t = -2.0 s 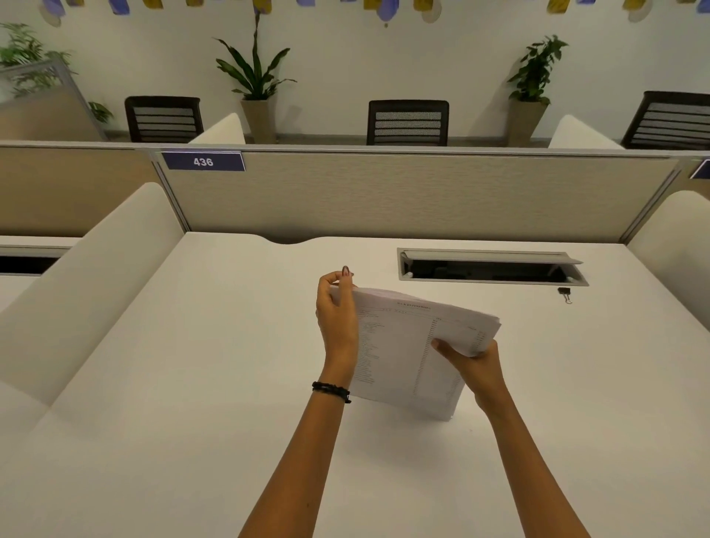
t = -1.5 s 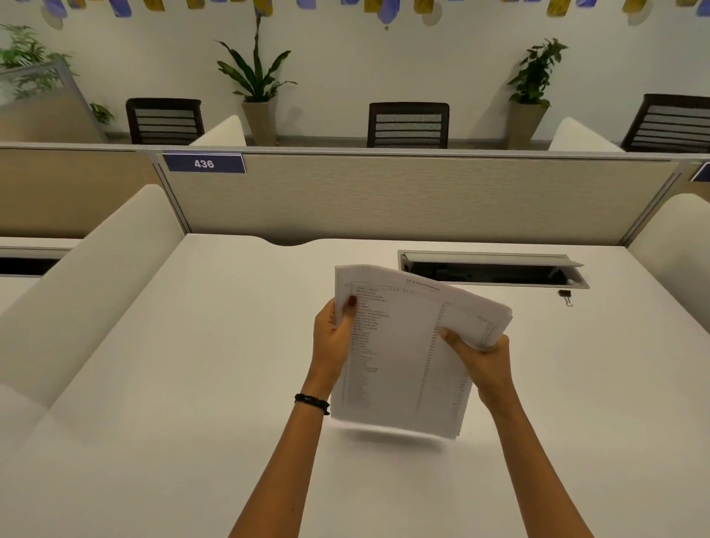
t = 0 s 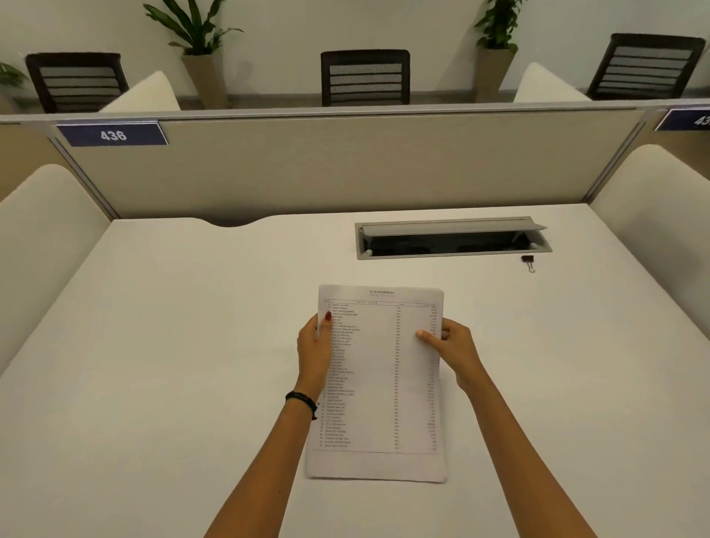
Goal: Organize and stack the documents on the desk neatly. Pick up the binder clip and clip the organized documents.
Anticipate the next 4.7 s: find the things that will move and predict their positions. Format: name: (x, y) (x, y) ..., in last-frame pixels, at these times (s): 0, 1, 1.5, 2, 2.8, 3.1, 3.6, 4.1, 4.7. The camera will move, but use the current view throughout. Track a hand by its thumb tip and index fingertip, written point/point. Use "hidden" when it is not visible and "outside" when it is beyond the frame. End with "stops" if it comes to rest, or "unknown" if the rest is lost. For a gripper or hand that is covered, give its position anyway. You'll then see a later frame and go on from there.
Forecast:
black binder clip: (528, 261) (528, 261) (529, 258) (483, 285) (459, 318) (461, 337) (464, 370) (460, 377) (410, 363)
left hand: (331, 313)/(340, 330) (335, 327)/(338, 342) (335, 329)/(325, 330) (350, 324)/(344, 309) (357, 356)/(363, 345) (352, 354)/(359, 345) (384, 377)/(395, 372) (385, 395)/(397, 390) (398, 377)/(409, 366)
right hand: (417, 331)/(419, 321) (517, 282)/(532, 270) (525, 277)/(538, 260) (494, 300)/(490, 295) (447, 320)/(448, 314) (459, 341)/(452, 345) (470, 378)/(464, 373) (453, 379)/(451, 368) (413, 347)/(412, 348)

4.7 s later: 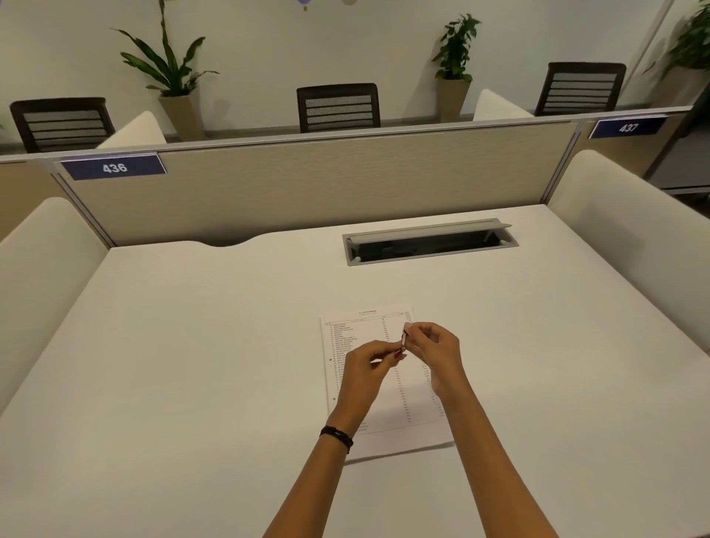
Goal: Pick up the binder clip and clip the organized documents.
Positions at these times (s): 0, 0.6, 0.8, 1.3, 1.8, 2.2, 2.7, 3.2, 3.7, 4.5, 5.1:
black binder clip: (405, 336) (402, 334) (402, 334) (398, 333) (399, 334) (396, 336) (379, 338) (371, 337) (375, 329) (365, 337) (356, 325)
left hand: (396, 353)/(404, 342) (397, 352)/(404, 339) (397, 353)/(404, 340) (394, 350)/(399, 338) (393, 353)/(400, 340) (390, 348)/(394, 337) (373, 338)/(377, 340) (368, 328)/(369, 325) (367, 324)/(378, 318) (377, 343)/(377, 327) (358, 327)/(360, 322)
right hand: (406, 326)/(405, 328) (403, 323)/(406, 324) (404, 322)/(405, 323) (399, 320)/(401, 321) (400, 321)/(402, 323) (399, 325)/(402, 324) (383, 330)/(382, 332) (377, 334)/(373, 332) (379, 325)/(372, 320) (370, 330)/(365, 323) (362, 331)/(361, 320)

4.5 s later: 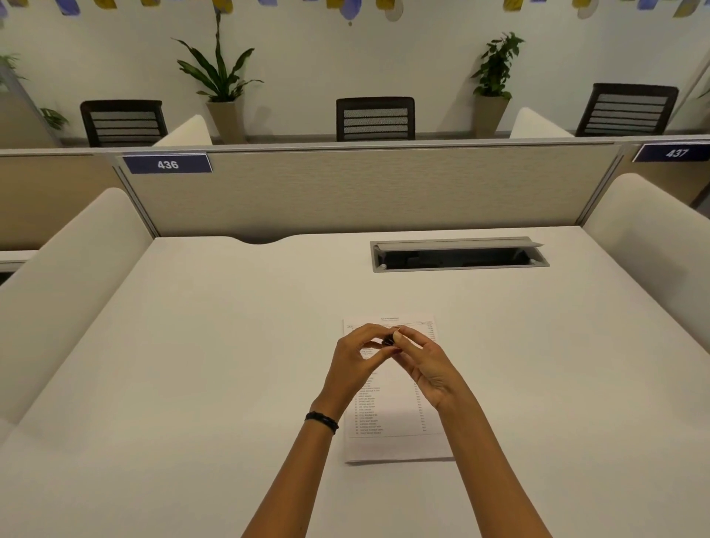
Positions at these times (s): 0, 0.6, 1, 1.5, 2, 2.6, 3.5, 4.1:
black binder clip: (388, 339) (379, 327) (382, 327) (377, 320) (380, 331) (380, 329) (378, 328) (361, 308)
left hand: (400, 346)/(400, 330) (381, 329)/(384, 326) (366, 326)/(365, 318) (350, 326)/(340, 324) (356, 326)/(347, 329) (359, 314)/(361, 311) (349, 321)/(354, 334) (345, 309)/(345, 321)
right hand: (393, 333)/(388, 326) (385, 334)/(385, 323) (387, 330)/(389, 321) (380, 324)/(384, 316) (383, 338)/(387, 327) (382, 334)/(386, 325) (380, 335)/(385, 324) (364, 310)/(367, 303)

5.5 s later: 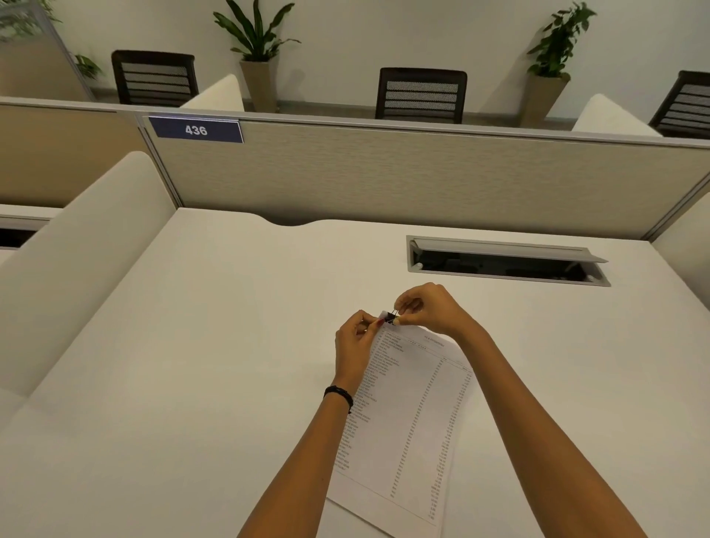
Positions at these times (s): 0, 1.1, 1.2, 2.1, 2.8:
stack of printed papers: (403, 419) (407, 405) (409, 408) (394, 375) (359, 271)
black binder clip: (390, 317) (356, 307) (356, 310) (356, 293) (325, 207)
left hand: (381, 319)/(380, 331) (351, 313)/(352, 327) (351, 318)/(353, 331) (337, 369)/(337, 355) (310, 280)/(308, 272)
right hand: (394, 319)/(394, 307) (442, 394)/(442, 383) (445, 396)/(445, 386) (436, 378)/(437, 366) (398, 278)/(398, 268)

